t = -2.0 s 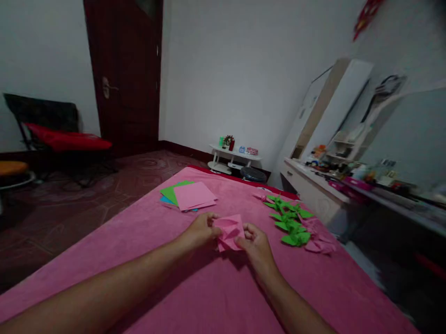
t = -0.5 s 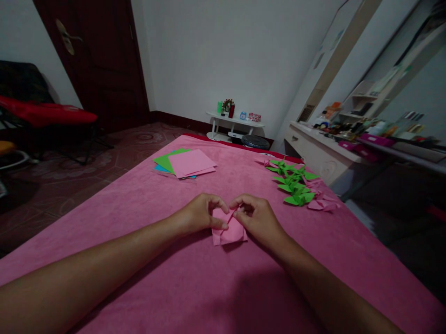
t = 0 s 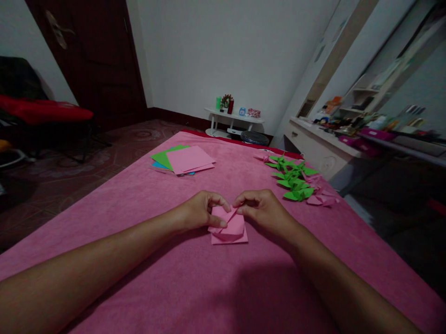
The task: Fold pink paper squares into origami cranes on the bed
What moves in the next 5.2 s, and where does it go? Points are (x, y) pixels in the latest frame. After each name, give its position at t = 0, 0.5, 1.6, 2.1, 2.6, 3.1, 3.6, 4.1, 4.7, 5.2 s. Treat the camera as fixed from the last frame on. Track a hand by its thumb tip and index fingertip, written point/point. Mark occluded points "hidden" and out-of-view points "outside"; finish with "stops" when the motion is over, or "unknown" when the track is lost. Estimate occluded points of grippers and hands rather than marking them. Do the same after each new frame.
partly folded pink origami paper: (229, 227) (230, 231) (227, 231) (228, 223) (229, 226) (230, 229) (231, 215) (231, 207) (223, 199) (219, 202)
left hand: (229, 228)/(230, 213) (229, 229)/(230, 216) (228, 227)/(228, 214) (229, 216)/(223, 199) (231, 219)/(225, 202) (230, 221)/(225, 206) (227, 206)/(222, 200) (231, 207)/(227, 205) (228, 201)/(221, 207) (226, 205)/(216, 209)
right hand: (241, 211)/(233, 210) (242, 213)/(234, 216) (241, 211)/(236, 203) (233, 206)/(234, 199) (228, 211)/(233, 213) (233, 212)/(231, 214) (241, 195)/(238, 206) (234, 206)/(234, 201) (233, 204)/(239, 200) (228, 208)/(231, 207)

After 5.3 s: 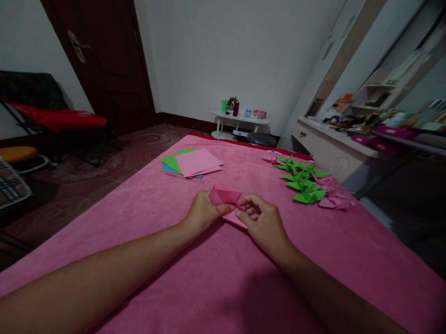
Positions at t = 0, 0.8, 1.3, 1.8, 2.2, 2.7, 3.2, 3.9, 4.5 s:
partly folded pink origami paper: (228, 204) (229, 207) (232, 213) (231, 211) (233, 214) (231, 210) (231, 212) (229, 216) (228, 218)
left hand: (235, 207)/(227, 210) (234, 210)/(224, 214) (232, 209)/(223, 216) (232, 208)/(220, 216) (234, 210)/(227, 219) (235, 205)/(233, 217) (235, 203)/(230, 218) (227, 201)/(227, 211) (222, 200)/(224, 210)
right hand: (237, 211)/(240, 208) (239, 208)/(240, 219) (237, 212)/(240, 215) (235, 211)/(240, 212) (241, 212)/(242, 211) (241, 208)/(237, 206) (240, 208)/(233, 202) (239, 213)/(230, 203) (239, 215)/(227, 200)

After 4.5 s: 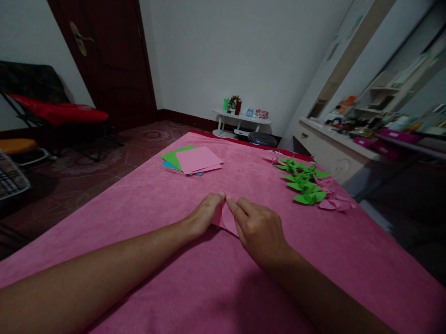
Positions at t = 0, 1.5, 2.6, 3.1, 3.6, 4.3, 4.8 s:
partly folded pink origami paper: (227, 216) (234, 207) (236, 210) (231, 200) (230, 200) (230, 201) (227, 198)
left hand: (222, 198)/(224, 208) (224, 188)/(225, 204) (238, 207)/(223, 220) (232, 197)/(233, 200) (230, 196)/(229, 201) (232, 196)/(228, 202) (229, 192)/(224, 200)
right hand: (239, 214)/(227, 198) (240, 202)/(243, 210) (241, 204)/(248, 216) (242, 200)/(243, 217) (239, 207)/(241, 218) (238, 216)/(241, 220) (238, 216)/(241, 222)

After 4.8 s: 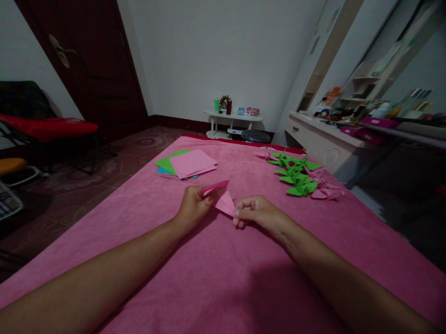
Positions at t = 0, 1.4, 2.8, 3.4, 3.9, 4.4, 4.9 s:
partly folded pink origami paper: (222, 198) (221, 209) (235, 220) (244, 211) (242, 221) stops
left hand: (223, 192)/(219, 200) (227, 204)/(215, 211) (237, 212)/(226, 222) (231, 206)/(235, 207) (231, 231)/(242, 224) (233, 229)/(232, 229) (232, 225)/(233, 227)
right hand: (233, 214)/(237, 219) (231, 218)/(227, 204) (233, 205)/(237, 208) (238, 208)/(237, 208) (234, 208)/(238, 211) (245, 205)/(245, 201) (252, 228)/(251, 227)

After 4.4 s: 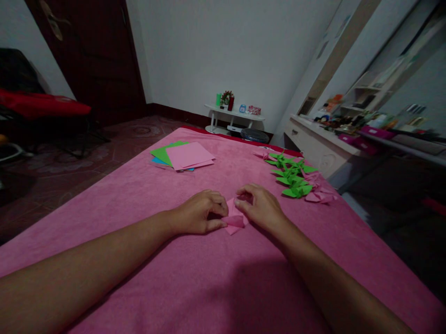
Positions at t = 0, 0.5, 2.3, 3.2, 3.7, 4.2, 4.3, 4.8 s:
partly folded pink origami paper: (235, 217) (233, 216) (231, 222) (232, 222) (233, 221) (235, 218) (235, 213) (233, 200)
right hand: (241, 202)/(240, 198) (246, 225)/(244, 224) (239, 231)/(240, 236) (246, 229)/(238, 230) (237, 217)/(240, 194) (237, 214)/(235, 193) (239, 208)/(236, 188) (239, 196)/(239, 188)

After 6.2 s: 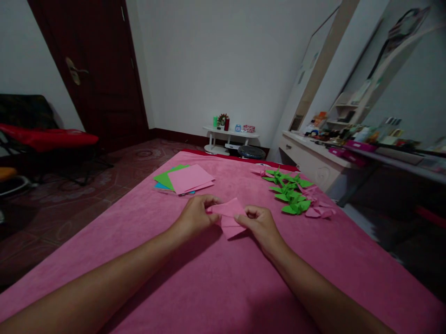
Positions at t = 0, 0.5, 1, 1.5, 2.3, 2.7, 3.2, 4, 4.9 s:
partly folded pink origami paper: (229, 217) (226, 231) (225, 248) (223, 251) (224, 253) (225, 252) (222, 256) (220, 259) (219, 248)
left hand: (222, 218)/(225, 208) (227, 213)/(220, 205) (234, 229)/(229, 226) (234, 230)/(226, 231) (234, 228)/(223, 234) (237, 227)/(221, 235) (235, 229)/(225, 237) (237, 236)/(232, 243) (225, 211)/(216, 219)
right hand: (235, 216)/(241, 222) (229, 219)/(229, 220) (232, 217)/(235, 224) (231, 220)/(233, 225) (234, 221)/(233, 227) (233, 220)/(236, 227) (232, 221)/(236, 227) (234, 220)/(236, 228) (222, 229)/(229, 227)

